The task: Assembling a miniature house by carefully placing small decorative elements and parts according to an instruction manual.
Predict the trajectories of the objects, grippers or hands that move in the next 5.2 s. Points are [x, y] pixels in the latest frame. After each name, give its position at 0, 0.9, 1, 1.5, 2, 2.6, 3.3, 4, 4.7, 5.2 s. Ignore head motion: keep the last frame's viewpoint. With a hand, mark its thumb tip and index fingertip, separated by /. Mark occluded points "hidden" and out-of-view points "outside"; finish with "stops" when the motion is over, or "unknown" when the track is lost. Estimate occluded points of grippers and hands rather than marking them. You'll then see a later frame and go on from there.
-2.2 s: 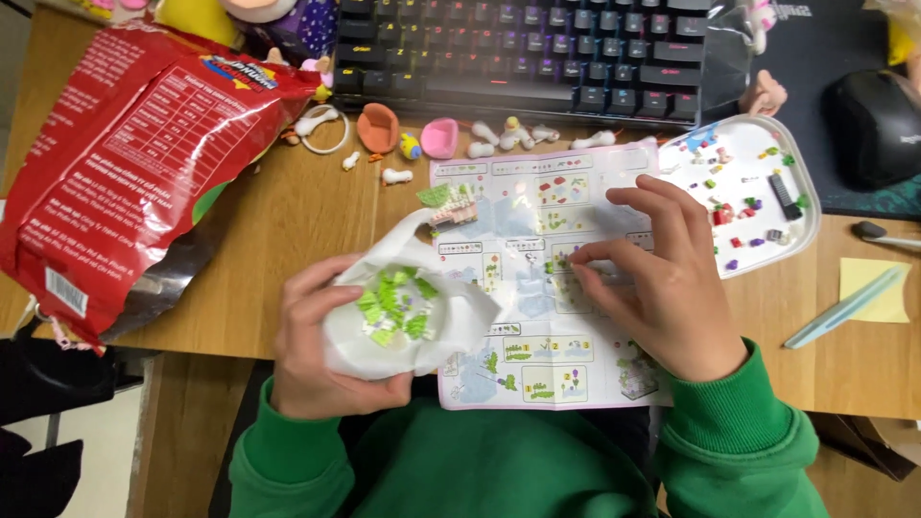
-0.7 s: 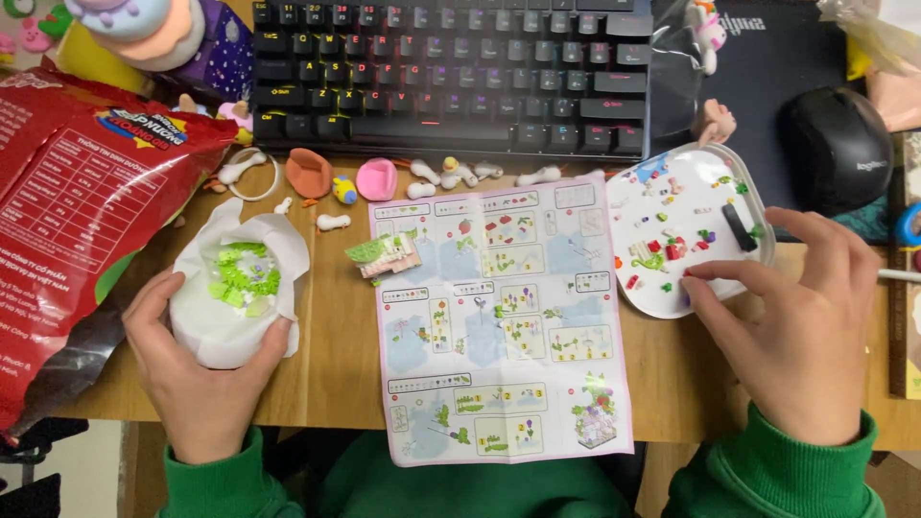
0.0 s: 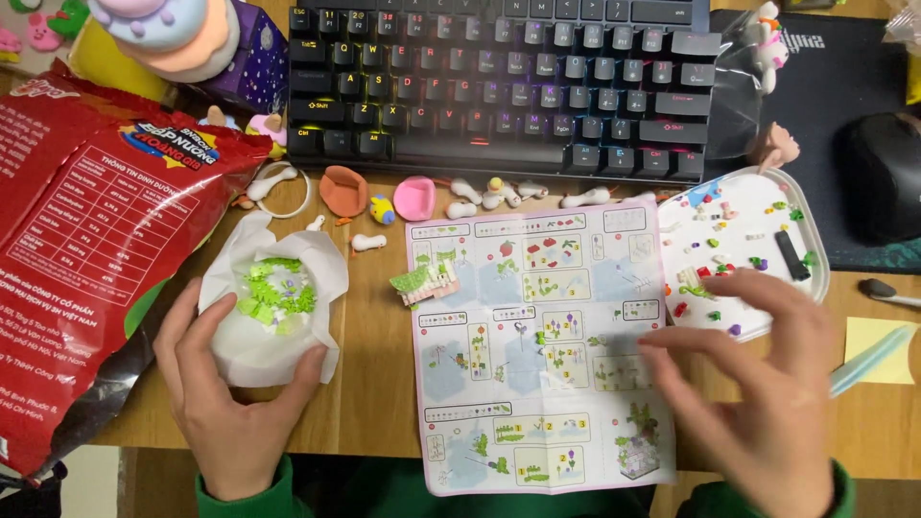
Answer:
white paper-lined cup of green bricks: [273, 302] [272, 303] [273, 303] [279, 305] [277, 310] [276, 304] [277, 304] [291, 319] [274, 313] [267, 319]
left hand: [318, 347]/[231, 299] [303, 338]/[233, 305] [303, 338]/[234, 305] [309, 339]/[240, 308] [311, 346]/[237, 310] [310, 343]/[233, 306] [311, 346]/[235, 306] [310, 353]/[216, 309] [309, 348]/[226, 311] [313, 348]/[198, 303]
right hand: [652, 343]/[655, 338] [764, 300]/[771, 285] [734, 296]/[737, 269] [724, 246]/[743, 250] [723, 239]/[741, 236] [569, 339]/[588, 327] [570, 335]/[589, 325] [749, 273]/[753, 259] [707, 335]/[702, 301] [396, 467]/[352, 405]

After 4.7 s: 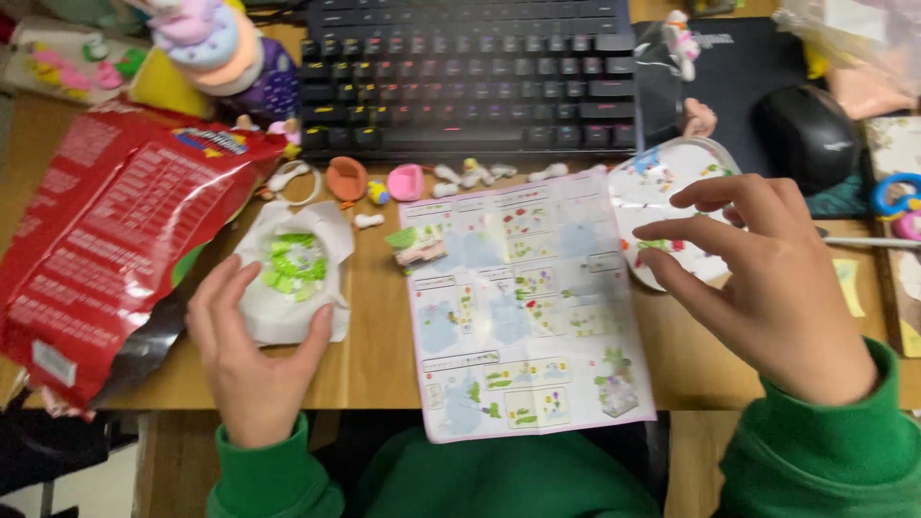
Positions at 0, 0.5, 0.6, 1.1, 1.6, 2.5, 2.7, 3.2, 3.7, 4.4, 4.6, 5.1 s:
white paper-lined cup of green bricks: [292, 272] [286, 282] [288, 294] [316, 364] [322, 359] [333, 358] [332, 360] [337, 364] stops
left hand: [320, 305]/[254, 266] [324, 310]/[231, 265] [327, 327]/[233, 280] [346, 398]/[275, 339] [358, 399]/[274, 339] [368, 394]/[290, 335] [363, 392]/[290, 339] [370, 394]/[293, 347] [370, 397]/[294, 344] [362, 388]/[285, 343] [358, 390]/[285, 346] [373, 397]/[299, 366]
right hand: [649, 261]/[642, 234] [394, 382]/[356, 335] [383, 391]/[343, 349] [379, 335]/[382, 350] [356, 357]/[353, 341] [392, 357]/[352, 352] [401, 374]/[366, 375] [413, 374]/[388, 376] [401, 374]/[368, 380] [396, 371]/[345, 336] [387, 400]/[334, 387] [409, 357]/[358, 335]

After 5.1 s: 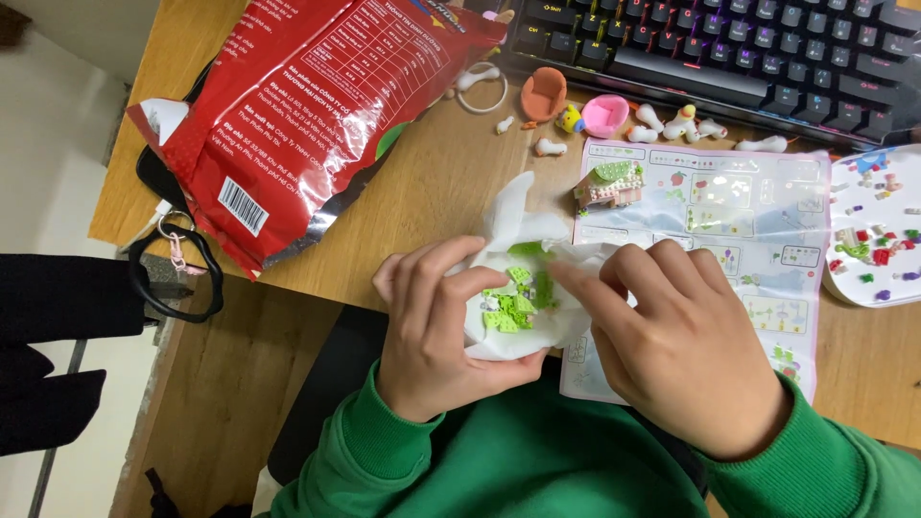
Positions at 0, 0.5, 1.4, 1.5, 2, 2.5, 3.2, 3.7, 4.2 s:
white paper-lined cup of green bricks: [520, 289] [521, 291] [520, 294] [523, 293] [482, 249] [485, 210] [473, 207] [474, 208] [504, 234]
left hand: [546, 331]/[496, 278] [542, 332]/[500, 286] [550, 339]/[504, 287] [549, 335]/[503, 285] [498, 283]/[447, 238] [509, 247]/[449, 198] [497, 243]/[439, 196] [498, 241]/[442, 198] [535, 275]/[464, 235]
right hand: [605, 299]/[554, 263] [551, 292]/[545, 279] [554, 278]/[577, 286] [568, 289]/[593, 290] [759, 280]/[778, 269] [725, 275]/[744, 264] [752, 288]/[765, 289] [884, 337]/[886, 324] [902, 320]/[897, 305]

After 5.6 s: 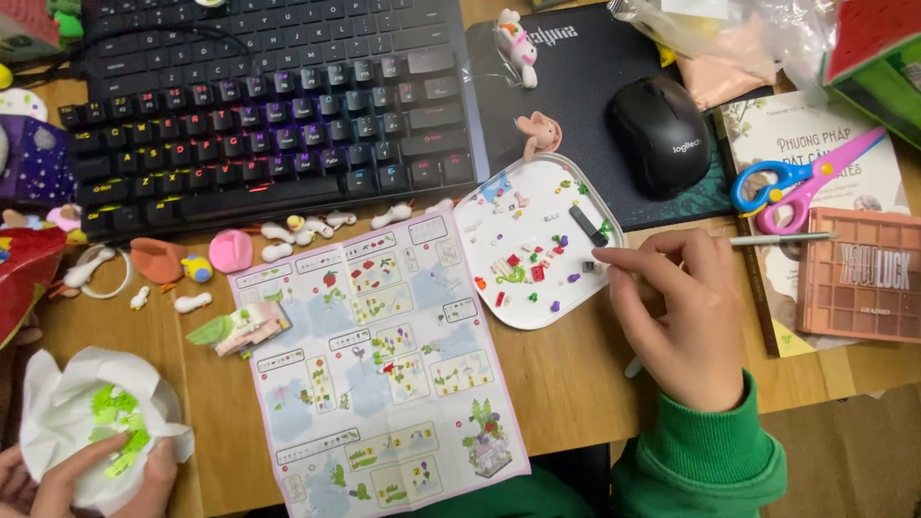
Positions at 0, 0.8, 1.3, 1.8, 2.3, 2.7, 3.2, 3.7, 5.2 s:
white paper-lined cup of green bricks: hidden hidden [92, 428] [92, 429] [101, 426] [117, 421] stops
tiny orange piece: [479, 283] [479, 283] [479, 283] [479, 283] [499, 282] [508, 281] hidden hidden hidden
right hand: [619, 267]/[601, 250] [630, 264]/[614, 247] [567, 301]/[536, 271] [548, 312]/[533, 273] [532, 293]/[518, 280] [500, 300]/[523, 305] [430, 345]/[439, 326] [389, 367]/[394, 355] [416, 391]/[420, 371]

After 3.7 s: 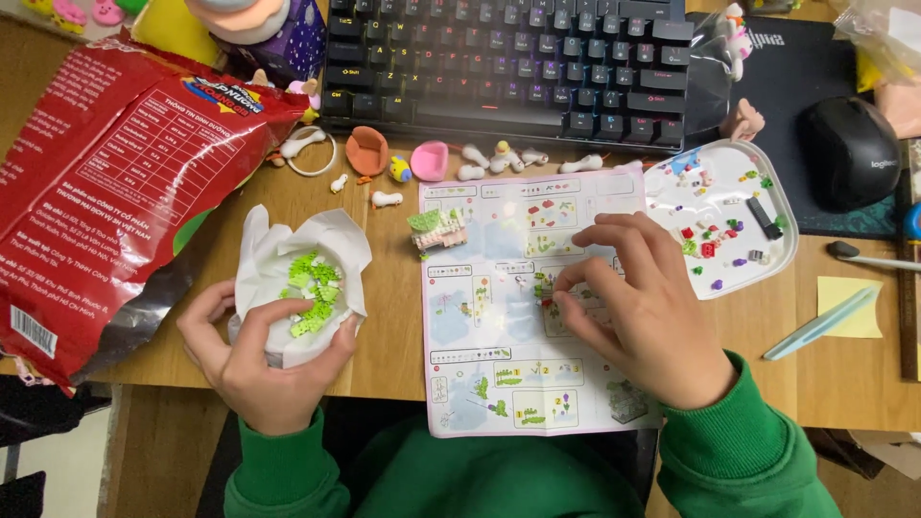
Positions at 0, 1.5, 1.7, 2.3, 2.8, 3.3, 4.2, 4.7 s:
white paper-lined cup of green bricks: [301, 288] [291, 292] [271, 312] [510, 361] [532, 361] [541, 357] [533, 378] [539, 376]
left hand: [347, 311]/[305, 307] [338, 315]/[298, 311] [312, 339]/[273, 325] [523, 410]/[500, 368] [543, 418]/[520, 373] [555, 406]/[509, 364] [539, 427]/[500, 365] [544, 431]/[500, 366]
right hand: [560, 296]/[573, 284] [604, 316]/[614, 298] [703, 312]/[707, 292] [773, 285]/[791, 249] [765, 292]/[779, 249] [633, 402]/[602, 373] [573, 383]/[542, 356] [583, 414]/[578, 405]

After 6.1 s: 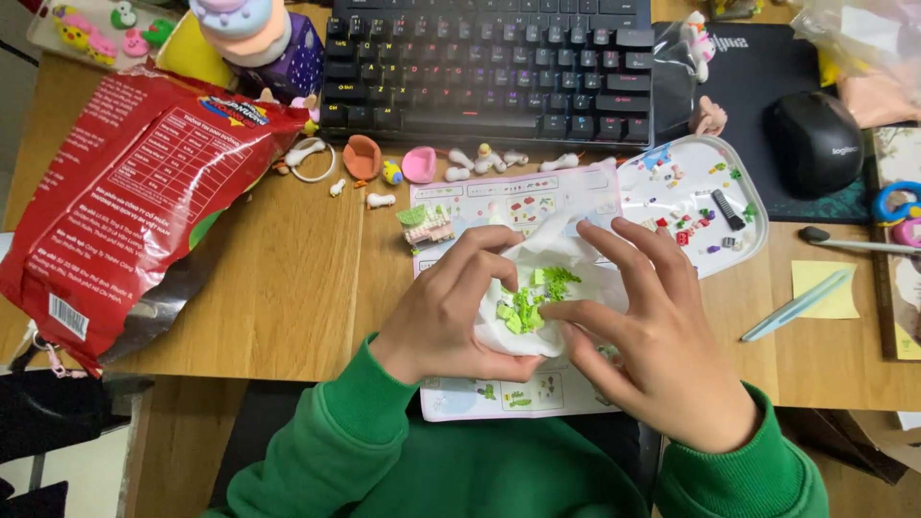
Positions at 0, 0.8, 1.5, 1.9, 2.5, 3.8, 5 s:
tiny lime green brick: hidden hidden hidden hidden hidden [537, 303] [545, 280]
left hand: [538, 356]/[507, 284] [539, 345]/[505, 284] [541, 345]/[509, 287] [537, 346]/[504, 292] [541, 348]/[506, 291] [539, 360]/[518, 296] [540, 366]/[532, 299]
right hand: [567, 330]/[552, 316] [575, 325]/[564, 304] [580, 319]/[575, 317] [548, 322]/[550, 314] [542, 311]/[563, 305] [538, 306]/[556, 306] [554, 284]/[562, 275]

